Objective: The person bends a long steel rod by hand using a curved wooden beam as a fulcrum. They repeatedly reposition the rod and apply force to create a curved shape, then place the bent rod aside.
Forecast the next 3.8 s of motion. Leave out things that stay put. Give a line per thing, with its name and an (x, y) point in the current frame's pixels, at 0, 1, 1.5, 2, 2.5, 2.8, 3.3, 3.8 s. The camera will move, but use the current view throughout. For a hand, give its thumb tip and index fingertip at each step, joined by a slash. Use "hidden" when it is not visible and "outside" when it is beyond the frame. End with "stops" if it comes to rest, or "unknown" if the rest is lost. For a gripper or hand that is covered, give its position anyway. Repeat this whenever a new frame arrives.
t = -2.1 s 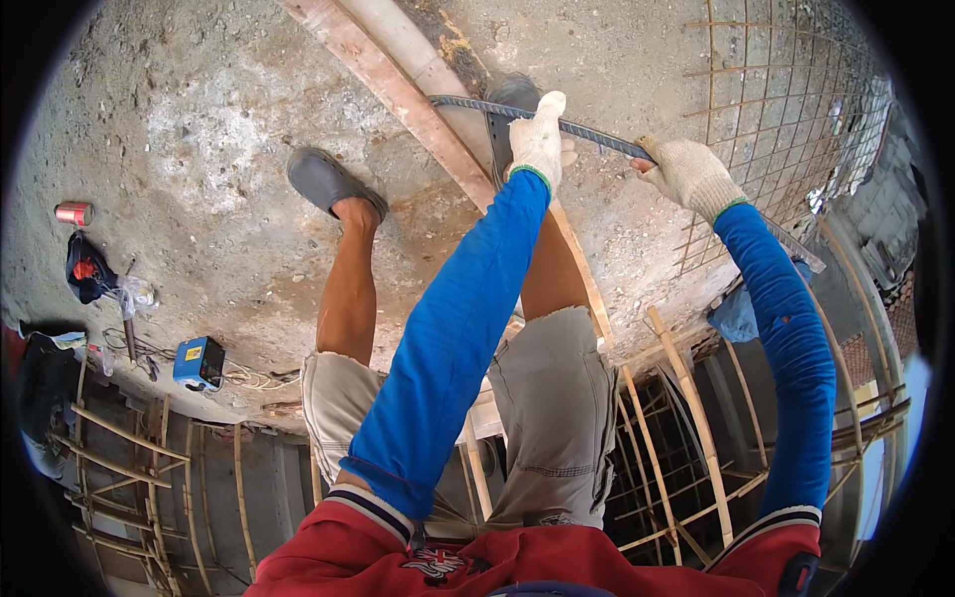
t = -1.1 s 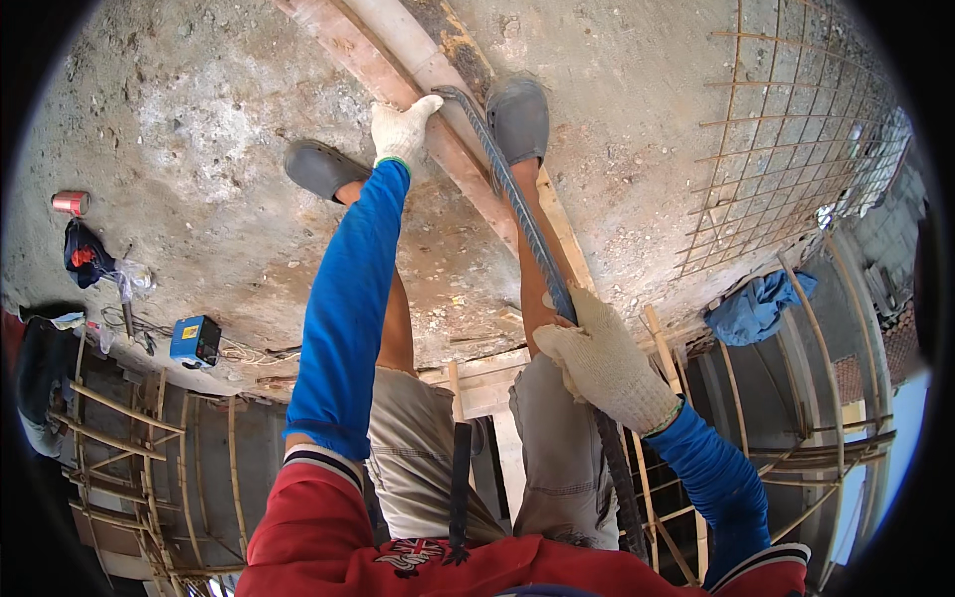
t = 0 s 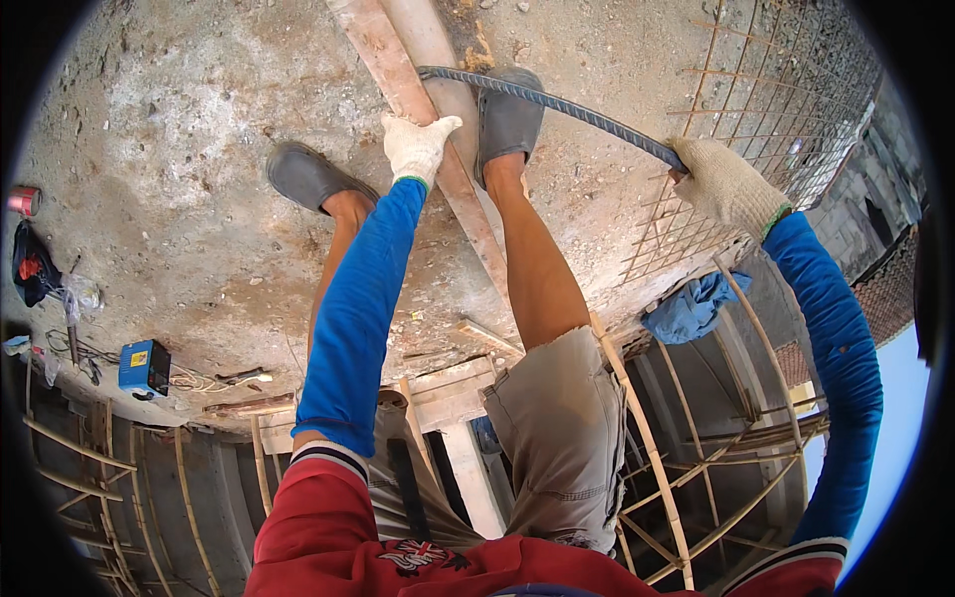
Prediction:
ribbed steel rod with hooked end (pry bar): (634, 137) (619, 185) (616, 140) (632, 72) (611, 90) (603, 90) (609, 87) (614, 207)
long wooden formwork beam: (410, 63) (384, 49) (387, 54) (386, 44) (373, 41) (376, 40) (377, 31) (391, 35)
left hand: (459, 119)/(390, 114) (442, 121)/(415, 116) (448, 124)/(408, 112) (429, 107)/(369, 113) outside/(283, 24) outside/(274, 18) outside/(281, 21) outside/(312, 22)
right hand: (679, 185)/(670, 164) (653, 224)/(656, 203) (658, 165)/(653, 151) (677, 78)/(661, 63) (655, 95)/(643, 86) (646, 88)/(635, 78) (644, 93)/(632, 81) (631, 250)/(626, 235)

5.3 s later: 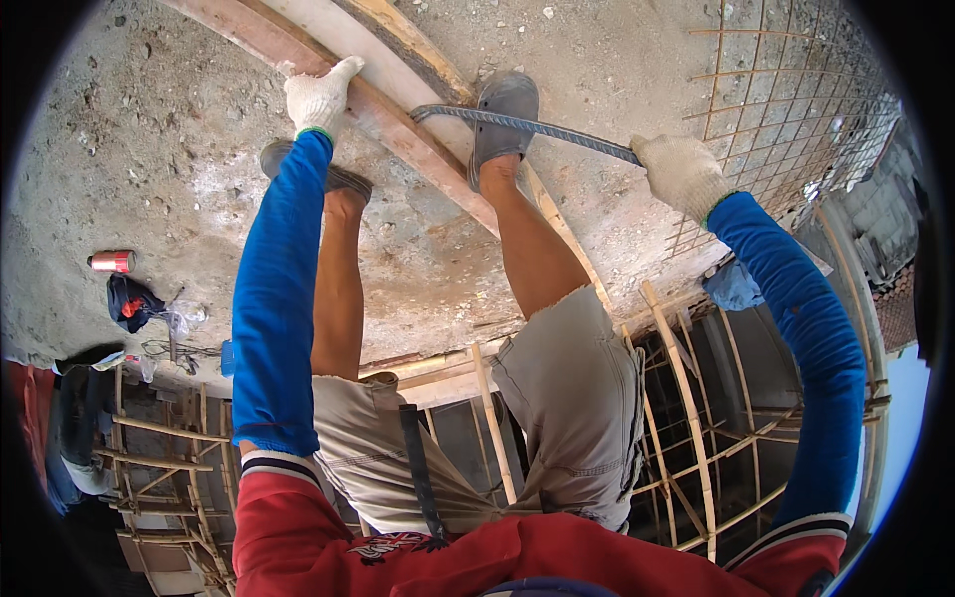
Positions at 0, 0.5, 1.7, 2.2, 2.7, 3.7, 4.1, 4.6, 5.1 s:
ribbed steel rod with hooked end (pry bar): (612, 148) (623, 127) (615, 123) (528, 294) (432, 236) (590, 32) (594, 12) (544, 156) (384, 46)
long wooden formwork beam: (388, 82) (394, 82) (390, 90) (377, 73) (328, 33) (325, 29) (326, 24) (313, 11) outside
left hand: (361, 61)/(325, 69) (347, 40)/(282, 82) (331, 54)/(285, 68) (343, 44)/(299, 64) (303, 1)/(257, 23) (289, 4)/(231, 40) outside/(227, 34) outside/(258, 14) (217, 37)/(207, 62)
right hand: (658, 165)/(646, 151) (663, 133)/(652, 123) (639, 136)/(636, 127) (528, 336)/(537, 322) (420, 297)/(466, 231) (640, 36)/(619, 24) (635, 5)/outside (566, 215)/(577, 174) (384, 112)/(432, 47)

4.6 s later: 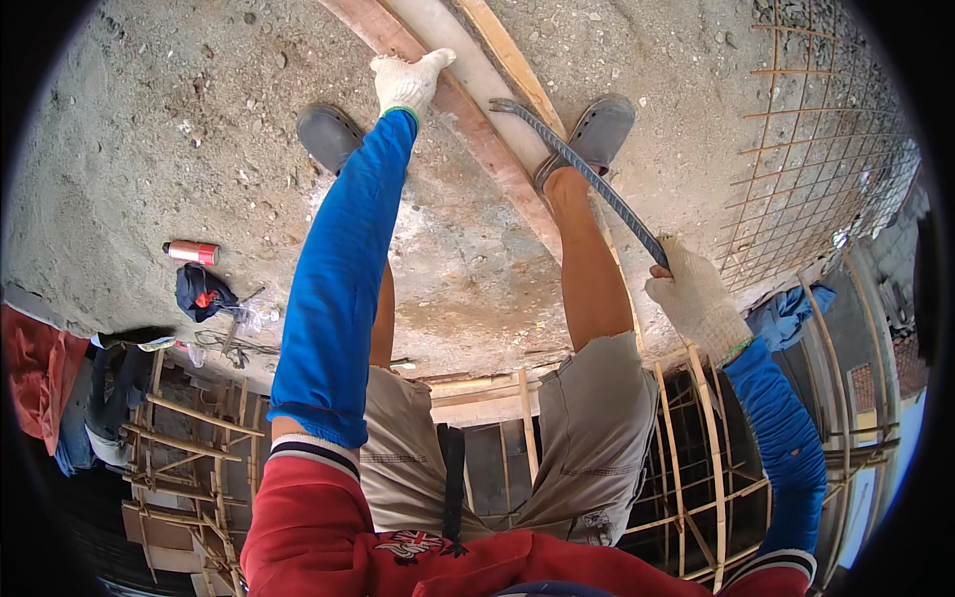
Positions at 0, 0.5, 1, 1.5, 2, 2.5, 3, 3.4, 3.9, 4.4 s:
ribbed steel rod with hooked end (pry bar): (645, 237) (582, 164) (630, 33) (648, 15) (651, 12) (593, 20) (524, 55) (623, 57) (639, 38) (645, 16)
long wooden formwork beam: (466, 75) (447, 35) (417, 2) outside (402, 2) (394, 22) outside outside outside outside
left hand: (462, 53)/(401, 57) (373, 74)/(349, 90) outside/(331, 9) outside outside outside outside/(328, 14) outside/(338, 15) outside outside/(318, 6)
right hand: (656, 279)/(663, 250) (589, 216)/(609, 172) (661, 63)/(676, 52) (664, 24)/(690, 30) (659, 21)/(680, 24) (631, 59)/(636, 38) (567, 105)/(589, 50) (670, 85)/(673, 76) (677, 30)/(672, 25) (671, 11)/outside

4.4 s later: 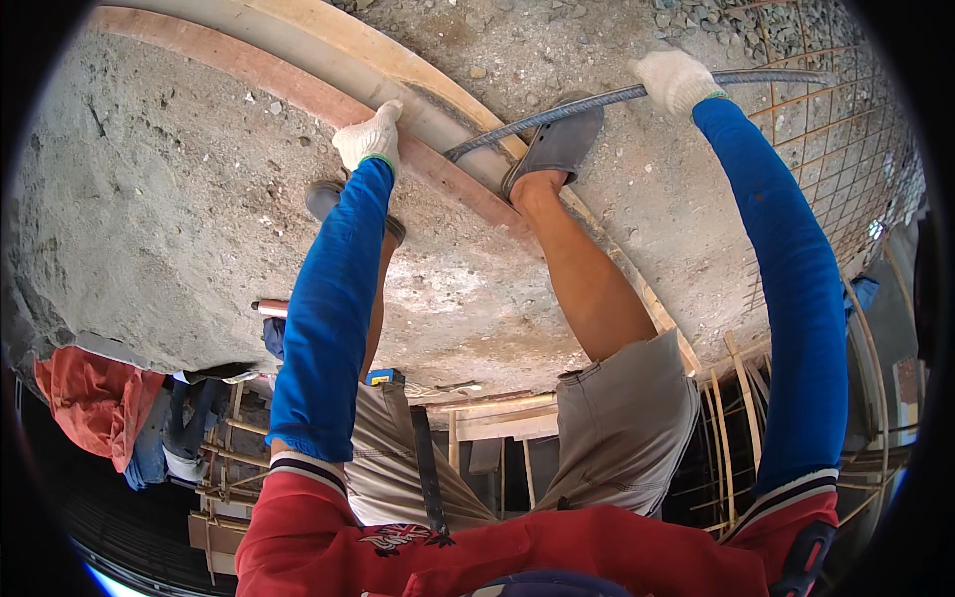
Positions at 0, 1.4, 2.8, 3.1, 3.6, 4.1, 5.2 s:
ribbed steel rod with hooked end (pry bar): (630, 93) (482, 297) (387, 318) (384, 328) (373, 352) (349, 300) (315, 295)
long wooden formwork beam: (400, 107) (435, 125) (463, 189) (456, 183) (440, 170) (319, 98) (296, 92)
left hand: (392, 108)/(352, 131) (386, 169)/(358, 147) (411, 186)/(431, 164) (413, 175)/(432, 158) (426, 171)/(427, 165) (237, 122)/(255, 66) (240, 107)/(284, 38)
right hand: (653, 82)/(646, 69) (472, 341)/(492, 319) (373, 341)/(389, 334) (370, 354)/(378, 342) (362, 374)/(365, 371) (321, 317)/(325, 316) (291, 308)/(293, 318)

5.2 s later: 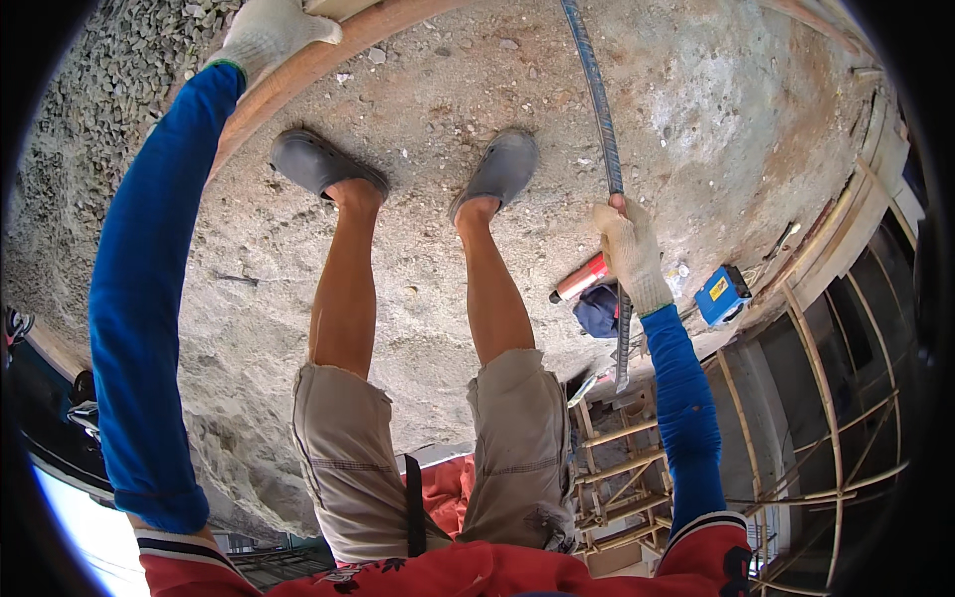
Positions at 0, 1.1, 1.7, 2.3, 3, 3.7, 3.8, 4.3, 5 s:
ribbed steel rod with hooked end (pry bar): (613, 172) (617, 177) (672, 73) (711, 59) hidden hidden hidden hidden (753, 2)
long wooden formwork beam: (380, 12) outside outside (396, 6) (402, 4) outside outside outside (357, 17)
left hand: (328, 37)/outside (334, 26)/outside outside (337, 9)/outside outside outside/(312, 3) (345, 0)/(311, 4) outside (288, 70)/(239, 78)
right hand: (598, 211)/(610, 224) (604, 223)/(614, 237) (680, 129)/(722, 158) (733, 111)/(742, 121) unknown

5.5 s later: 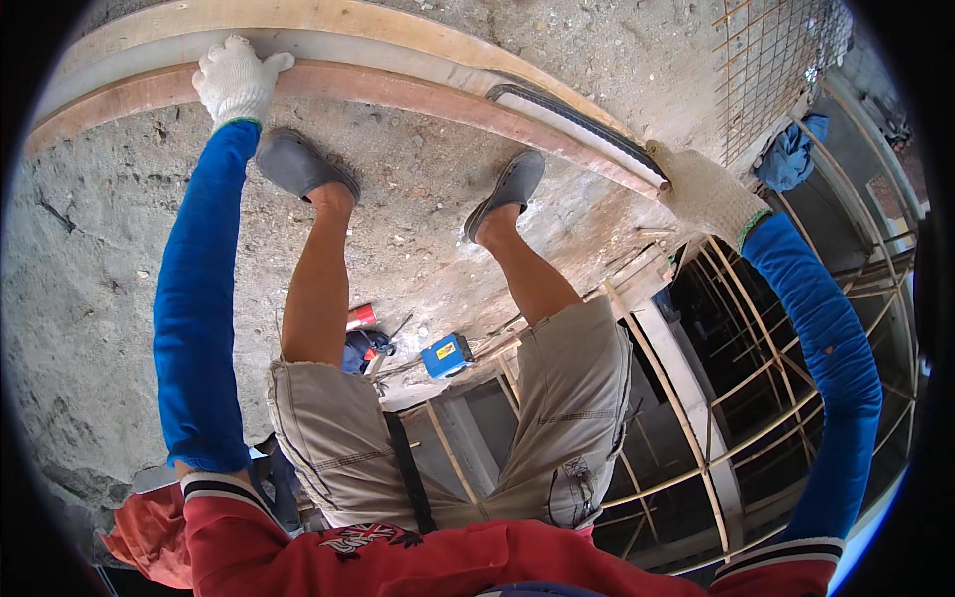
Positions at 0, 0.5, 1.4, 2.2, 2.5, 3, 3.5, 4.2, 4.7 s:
ribbed steel rod with hooked end (pry bar): (639, 154) (591, 197) (614, 189) (663, 127) (618, 230) (601, 224) (664, 138) (647, 79) (650, 38)
long wooden formwork beam: (366, 52) (383, 62) (388, 65) (402, 69) (398, 65) (410, 70) (403, 68) (423, 90) (403, 87)
left hand: (286, 59)/(232, 52) (289, 51)/(222, 42) (289, 55)/(219, 47) (276, 64)/(209, 53) (291, 59)/(221, 47) (290, 61)/(218, 46) (286, 60)/(216, 50) (275, 79)/(204, 67) (276, 79)/(207, 70)
right hand: (664, 192)/(659, 159) (597, 242)/(603, 196) (639, 250)/(635, 181) (690, 150)/(662, 110) (619, 260)/(623, 206) (609, 268)/(620, 203) (690, 165)/(665, 131) (683, 82)/(666, 68) (670, 32)/(666, 26)

